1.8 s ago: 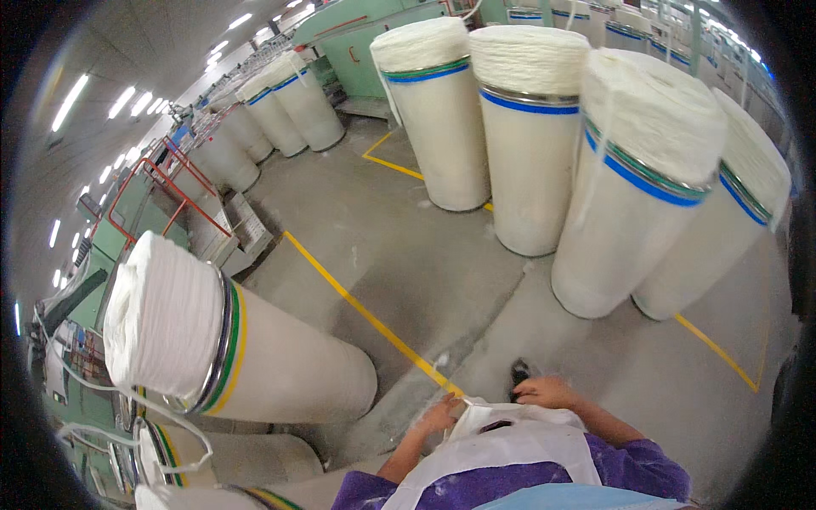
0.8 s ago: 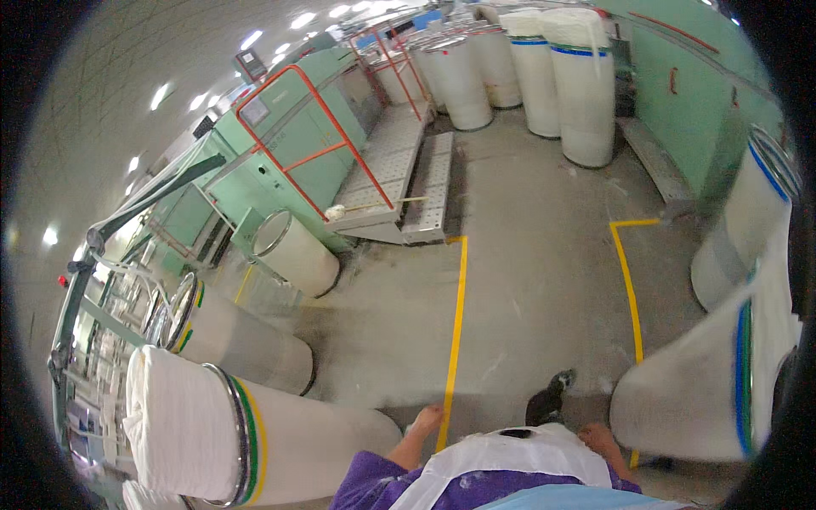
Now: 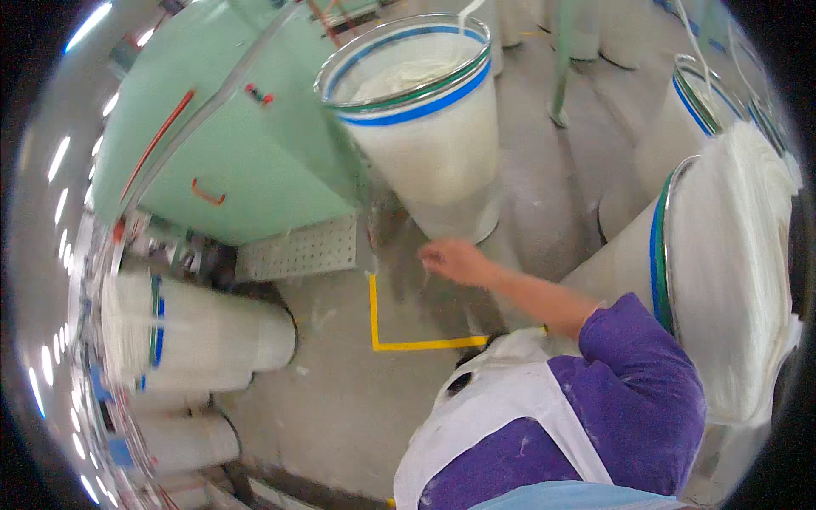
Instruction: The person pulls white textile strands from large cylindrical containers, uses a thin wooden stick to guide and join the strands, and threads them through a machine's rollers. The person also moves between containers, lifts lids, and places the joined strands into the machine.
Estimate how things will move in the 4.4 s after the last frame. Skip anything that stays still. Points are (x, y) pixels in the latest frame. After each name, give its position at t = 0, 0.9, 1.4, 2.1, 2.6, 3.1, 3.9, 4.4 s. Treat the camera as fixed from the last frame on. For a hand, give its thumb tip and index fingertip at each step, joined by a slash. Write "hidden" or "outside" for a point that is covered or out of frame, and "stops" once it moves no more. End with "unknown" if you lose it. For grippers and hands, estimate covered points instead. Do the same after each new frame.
blue-banded can with a low coil of sliver: (427, 134) (438, 131) (518, 117) (588, 97) stops
blue-banded can filled nearly to the rim: hidden (466, 14) (466, 14) (466, 14) (466, 14) (466, 14) (470, 13) (516, 6)
left hand: (409, 422)/(410, 420) (357, 151)/(359, 141) (409, 88)/(412, 76) (499, 43)/(509, 37) outside outside outside outside
right hand: (432, 271)/(429, 263) (444, 114)/(458, 120) (489, 88)/(494, 101) (494, 16)/(499, 22) outside outside outside outside

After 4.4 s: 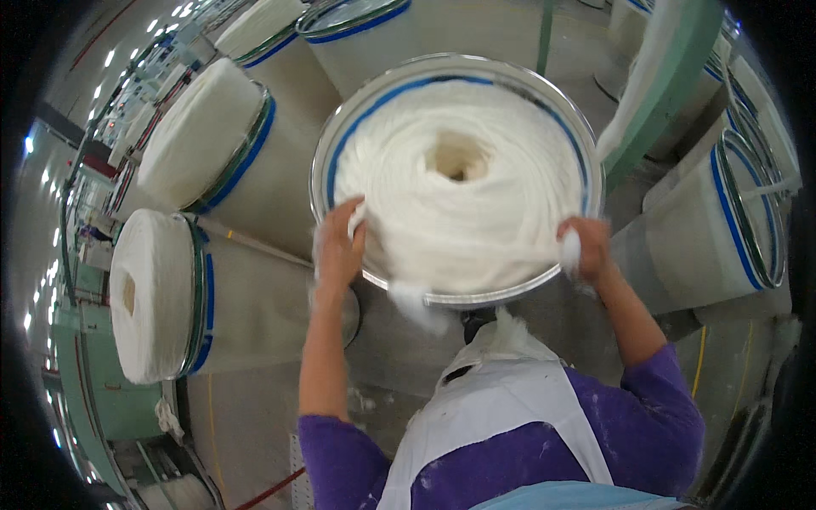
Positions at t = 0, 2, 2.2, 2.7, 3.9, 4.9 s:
blue-banded can filled nearly to the rim: (456, 185) outside stops
long white sliver strand: (567, 252) outside outside outside outside hidden
left hand: (362, 226)/(360, 204) outside outside unknown
right hand: (564, 241)/(563, 232) outside outside unknown

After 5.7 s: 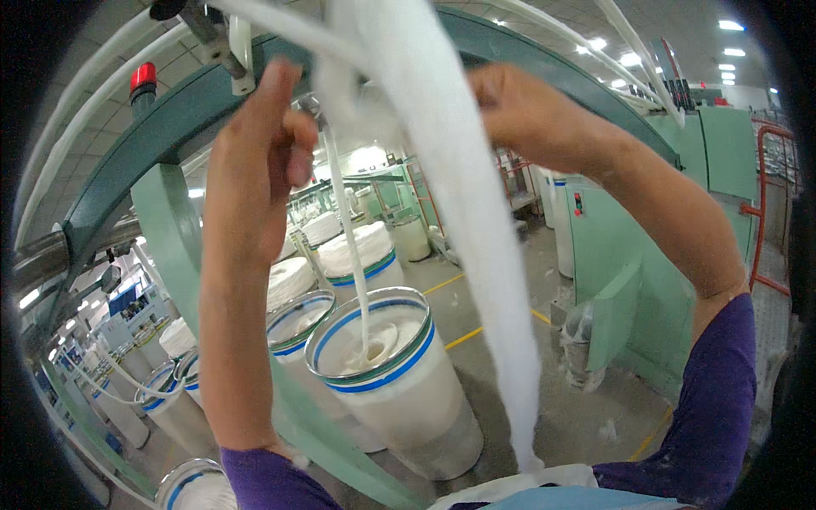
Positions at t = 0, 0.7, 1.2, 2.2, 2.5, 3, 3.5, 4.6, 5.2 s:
long white sliver strand: (465, 191) (560, 414) (576, 478) stops

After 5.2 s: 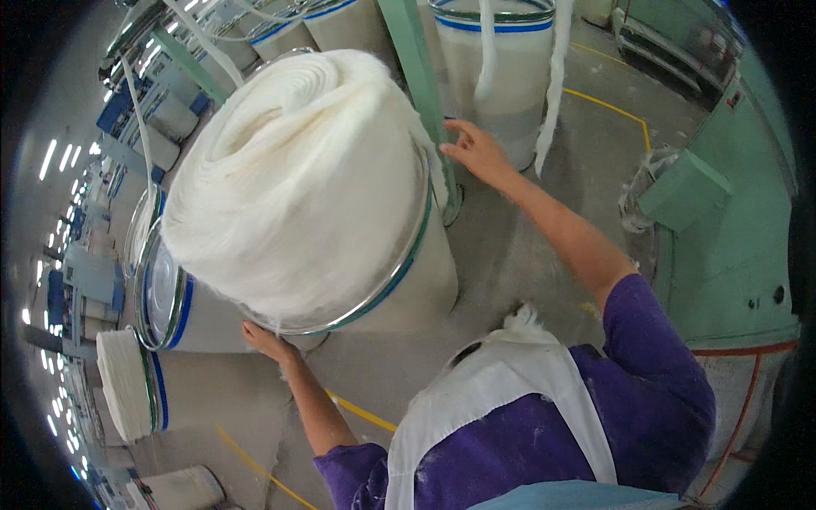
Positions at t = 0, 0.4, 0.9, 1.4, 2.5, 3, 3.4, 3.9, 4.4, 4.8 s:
thin wooden stick: hidden hidden hidden hidden hidden hidden hidden hidden (620, 131) (546, 25)
white sliver strand with a torn end: (486, 51) (486, 51) (486, 51) (486, 51) (503, 46) (480, 48) (476, 38) outside (450, 7) outside
thick white sliver strand: (421, 140) (406, 132) (413, 165) (407, 149) (458, 139) (442, 147) (449, 162) (417, 158) (435, 159) (455, 177)
left hand: (252, 322)/(252, 319) (418, 302)/(410, 293) (473, 161)/(484, 158) (482, 177)/(489, 170) (532, 98)/(540, 94) (526, 102)/(523, 87) (535, 96)/(518, 74) (522, 85)/(504, 67) (541, 80)/(530, 64) (576, 96)/(573, 82)
right hand: (441, 149)/(445, 127) (428, 171)/(442, 175) (543, 260)/(540, 263) (559, 294)/(561, 291) (558, 110)/(558, 92) (551, 124)/(558, 106) (553, 129)/(558, 118) (473, 298)/(470, 294) (610, 110)/(602, 142) outside/(519, 33)

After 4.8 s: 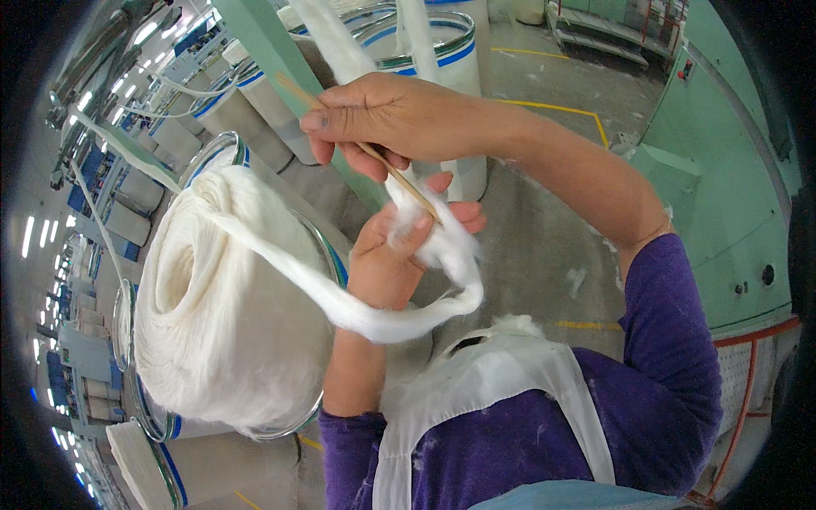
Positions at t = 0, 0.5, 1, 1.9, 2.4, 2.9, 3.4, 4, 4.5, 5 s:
thin wooden stick: (361, 147) (393, 125) (355, 132) (353, 96) (477, 229) hidden hidden hidden hidden hidden
long white sliver strand: (418, 45) (418, 45) (418, 45) (418, 45) (418, 45) (418, 45) (451, 99) hidden hidden hidden
white sliver strand with a torn end: (344, 57) (347, 90) (376, 48) (408, 6) (372, 79) (303, 113) hidden hidden hidden hidden
thick white sliver strand: (342, 306) (338, 293) (339, 294) (336, 261) (339, 259) (299, 257) hidden hidden hidden hidden
left hand: (430, 216)/(440, 178) (444, 236)/(447, 223) (441, 235)/(457, 207) (423, 188)/(436, 178) (368, 265)/(382, 251) (434, 321)/(431, 318) (398, 146)/(429, 135) (688, 366)/(693, 357) unknown
right hand: (302, 128)/(336, 167) (390, 166)/(371, 148) (377, 198)/(352, 162) (336, 121)/(342, 98) (494, 227)/(479, 223) (472, 358)/(469, 356) (451, 155)/(456, 141) (730, 359)/(736, 343) unknown

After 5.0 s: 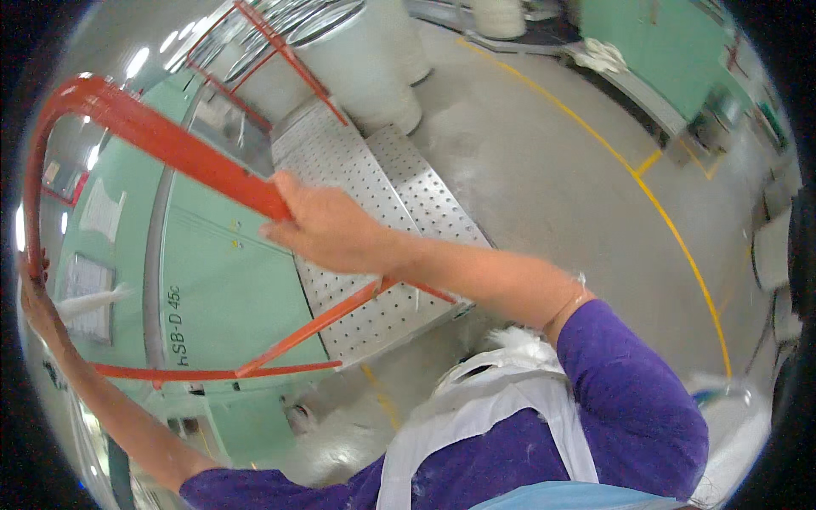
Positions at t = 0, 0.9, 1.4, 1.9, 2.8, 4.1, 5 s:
long white sliver strand: (77, 306) (71, 394) hidden hidden hidden hidden (40, 345)
right hand: (268, 232)/(279, 197) (313, 246)/(300, 259) (239, 240)/(242, 247) (133, 160)/(139, 173) unknown

